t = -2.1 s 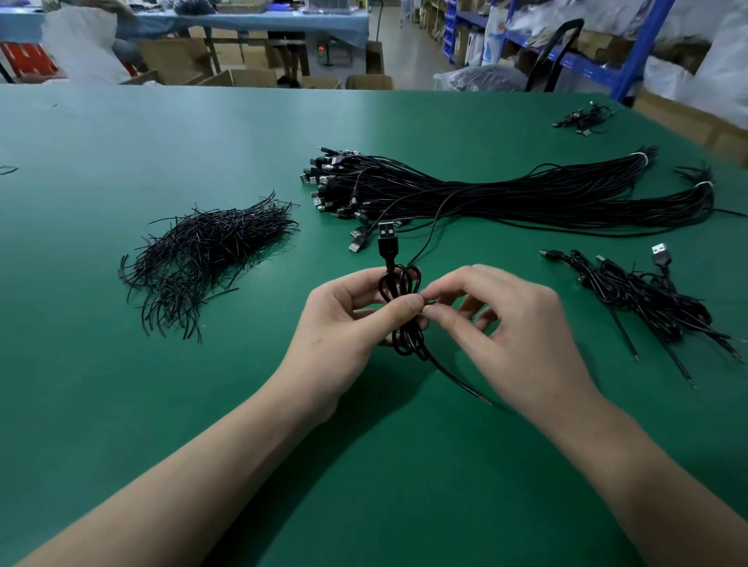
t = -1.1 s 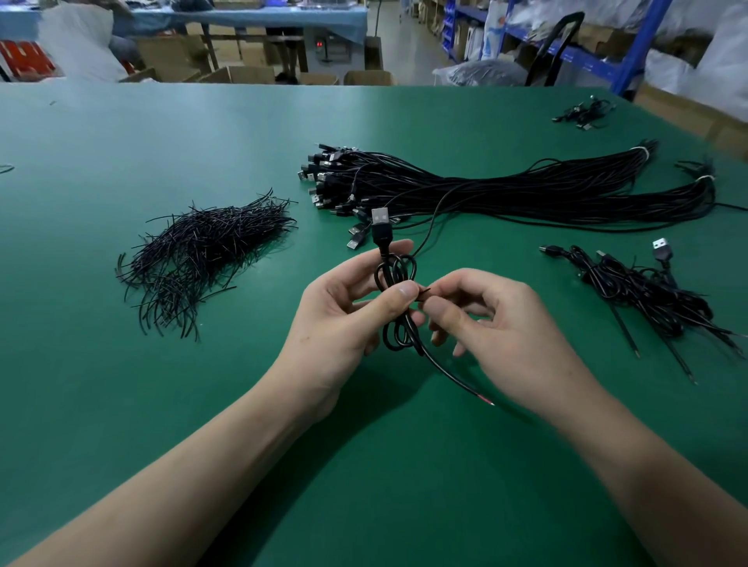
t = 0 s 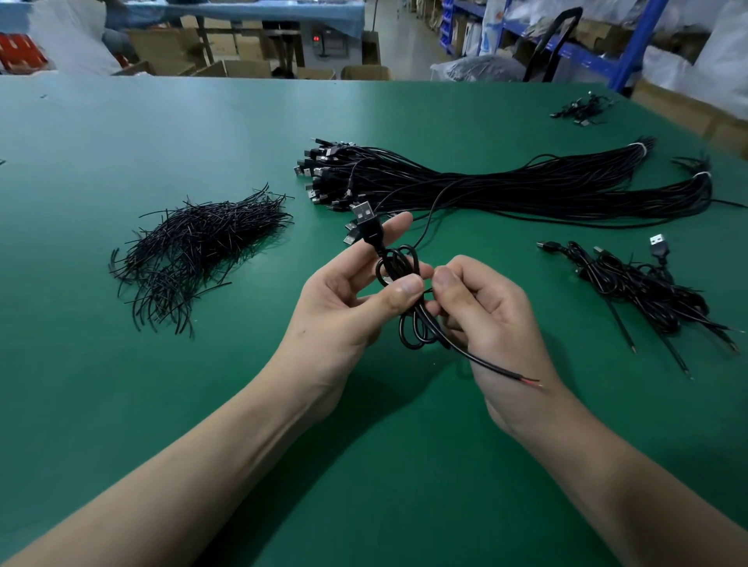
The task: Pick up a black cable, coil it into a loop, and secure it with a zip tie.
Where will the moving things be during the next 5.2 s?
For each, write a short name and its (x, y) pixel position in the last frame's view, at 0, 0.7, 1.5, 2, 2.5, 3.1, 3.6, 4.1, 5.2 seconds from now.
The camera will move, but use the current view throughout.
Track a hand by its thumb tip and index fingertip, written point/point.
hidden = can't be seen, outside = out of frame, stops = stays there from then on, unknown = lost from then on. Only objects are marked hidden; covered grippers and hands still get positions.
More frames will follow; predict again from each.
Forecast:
black USB cable: (409, 298) (409, 299) (416, 308) (414, 309) (418, 306) (409, 317) (442, 309) (421, 322) (420, 306)
black twist tie: (425, 292) (429, 285) (436, 317) (428, 314) (433, 311) (411, 296) (443, 304) (427, 289) (421, 290)
left hand: (424, 286)/(414, 219) (424, 293)/(418, 240) (426, 316)/(428, 269) (421, 312)/(415, 283) (431, 311)/(421, 288) (423, 297)/(409, 274) (432, 309)/(429, 272) (419, 286)/(411, 269) (422, 292)/(426, 315)
right hand: (435, 271)/(436, 309) (431, 288)/(426, 302) (443, 272)/(438, 336) (426, 302)/(438, 337) (429, 286)/(430, 337) (418, 289)/(454, 336) (438, 279)/(425, 316) (440, 272)/(460, 324) (432, 278)/(462, 322)

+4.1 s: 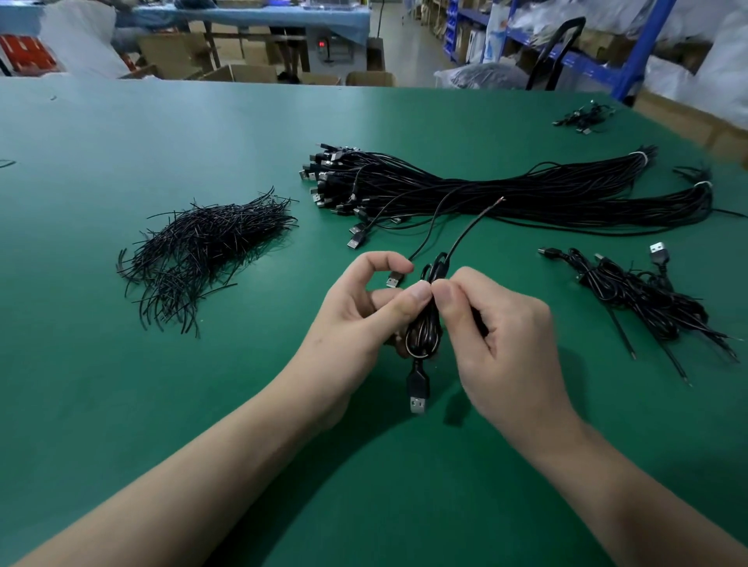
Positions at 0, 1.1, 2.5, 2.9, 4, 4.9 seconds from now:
black USB cable: (424, 325) (423, 310) (436, 317) (426, 298) (408, 298) (599, 250)
left hand: (423, 290)/(415, 273) (426, 296)/(429, 318) (427, 324)/(436, 284) (434, 304)/(437, 320) (415, 280)/(410, 325) (400, 284)/(415, 314)
right hand: (444, 277)/(462, 328) (435, 282)/(464, 325) (441, 277)/(426, 309) (441, 278)/(447, 334) (435, 277)/(436, 321) (595, 261)/(615, 283)

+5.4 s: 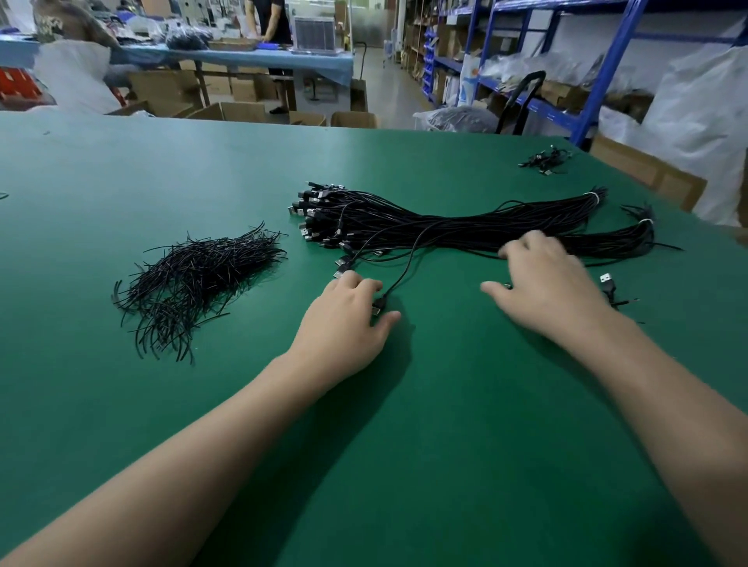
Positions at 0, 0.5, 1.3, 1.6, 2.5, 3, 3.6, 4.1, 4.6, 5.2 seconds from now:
black USB cable: (415, 244) (421, 244) (405, 155) (430, 225) (440, 210) (487, 222) (455, 222) (470, 186) (465, 215) (482, 208)
left hand: (397, 309)/(379, 285) (393, 260)/(398, 275) (362, 179)/(368, 184) (416, 255)/(379, 231) (412, 176)/(426, 175) (454, 225)/(442, 246) (455, 180)/(412, 214) (437, 176)/(432, 211) (445, 200)/(436, 217) (450, 212)/(449, 240)
right hand: (482, 282)/(506, 253) (429, 258)/(455, 232) (403, 239)/(384, 231) (445, 184)/(413, 192) (442, 224)/(476, 269) (498, 120)/(490, 139) (443, 161)/(425, 237) (497, 113)/(507, 129) (460, 166)/(453, 209) (501, 105)/(497, 127)

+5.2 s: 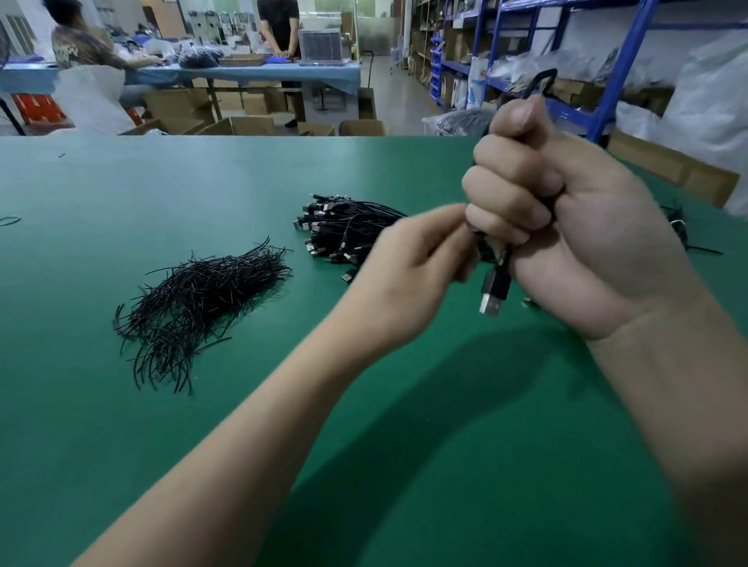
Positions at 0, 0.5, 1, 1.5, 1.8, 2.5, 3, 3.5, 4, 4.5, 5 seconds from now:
black USB cable: (497, 222) (479, 217) (461, 275) (449, 278) (443, 267) (455, 281) (400, 294) (441, 276) (371, 291) (446, 331) (405, 341)
left hand: (461, 228)/(461, 258) (460, 244)/(450, 264) (435, 249)/(439, 229) (431, 251)/(424, 263) (424, 232)/(419, 252) (440, 238)/(425, 261) (416, 262)/(397, 318) (435, 268)/(412, 307) (356, 295)/(357, 339) (429, 359)/(434, 396) (424, 337)/(425, 375)
right hand: (517, 108)/(513, 134) (472, 184)/(466, 221) (429, 269)/(433, 310) (437, 256)/(436, 291) (433, 239)/(421, 266) (452, 250)/(456, 314) (395, 285)/(392, 286) (417, 288)/(447, 288) (433, 263)/(422, 314) (429, 318)/(418, 358) (419, 346)/(404, 357)

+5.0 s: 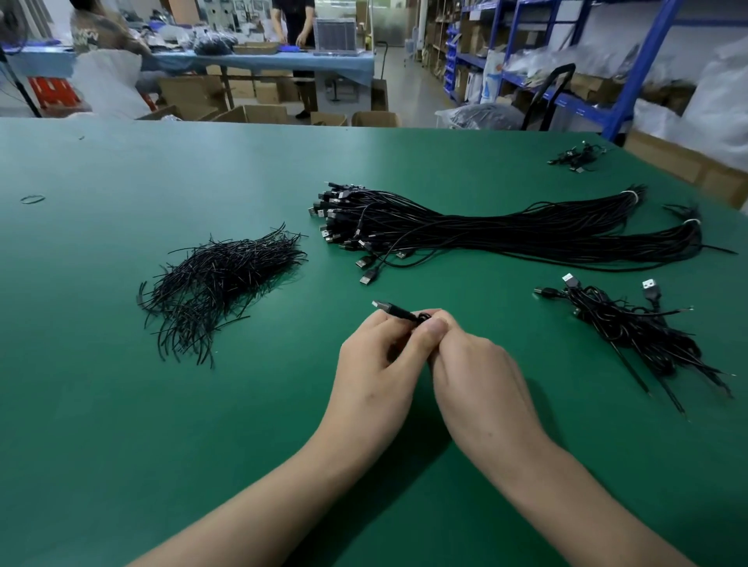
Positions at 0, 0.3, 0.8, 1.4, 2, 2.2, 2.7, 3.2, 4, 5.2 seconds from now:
black USB cable: (421, 321) (409, 323) (408, 333) (408, 330) (432, 318) (433, 319) (434, 311) (430, 313) (426, 325) (445, 313)
black twist tie: hidden hidden hidden hidden hidden hidden (250, 231) (412, 314) (417, 343) (427, 334)
left hand: (440, 318)/(439, 355) (421, 314)/(440, 323) (412, 308)/(415, 344) (409, 306)/(422, 333) (223, 318)/(228, 314) (221, 316)/(221, 316) (233, 235)/(236, 235) (405, 312)/(404, 306) (413, 353)/(421, 311) (413, 355)/(419, 346)
right hand: (435, 327)/(418, 337) (419, 333)/(408, 346) (415, 333)/(416, 358) (410, 336)/(410, 364) (438, 326)/(434, 359) (438, 327)/(434, 358) (436, 317)/(431, 352) (432, 318)/(429, 355) (428, 332)/(441, 361) (446, 320)/(446, 353)

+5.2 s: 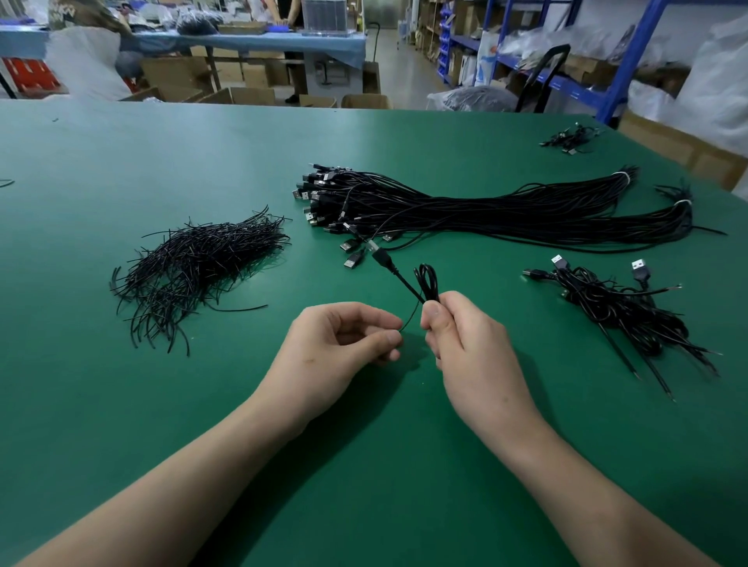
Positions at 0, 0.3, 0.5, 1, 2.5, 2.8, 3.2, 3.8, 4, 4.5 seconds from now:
black USB cable: (429, 295) (408, 306) (411, 306) (414, 303) (419, 288) (416, 290) (401, 299) (392, 323) (384, 320) (378, 320)
black twist tie: (410, 317) (414, 299) (413, 306) (402, 316) (400, 290) (421, 285) (416, 293) (410, 323) (398, 315) (394, 312)
left hand: (396, 338)/(402, 328) (391, 324)/(398, 322) (390, 322)/(385, 296) (393, 325)/(377, 300) (382, 294)/(408, 286) (386, 291)/(409, 285) (400, 317)/(398, 296) (397, 320)/(411, 300) (385, 308)/(399, 293) (383, 307)/(391, 295)
right hand: (430, 302)/(429, 336) (407, 315)/(411, 350) (409, 313)/(409, 346) (414, 311)/(411, 344) (418, 293)/(398, 319) (416, 296)/(394, 322) (401, 303)/(370, 317) (393, 318)/(373, 361) (386, 326)/(370, 356) (388, 329)/(405, 305)

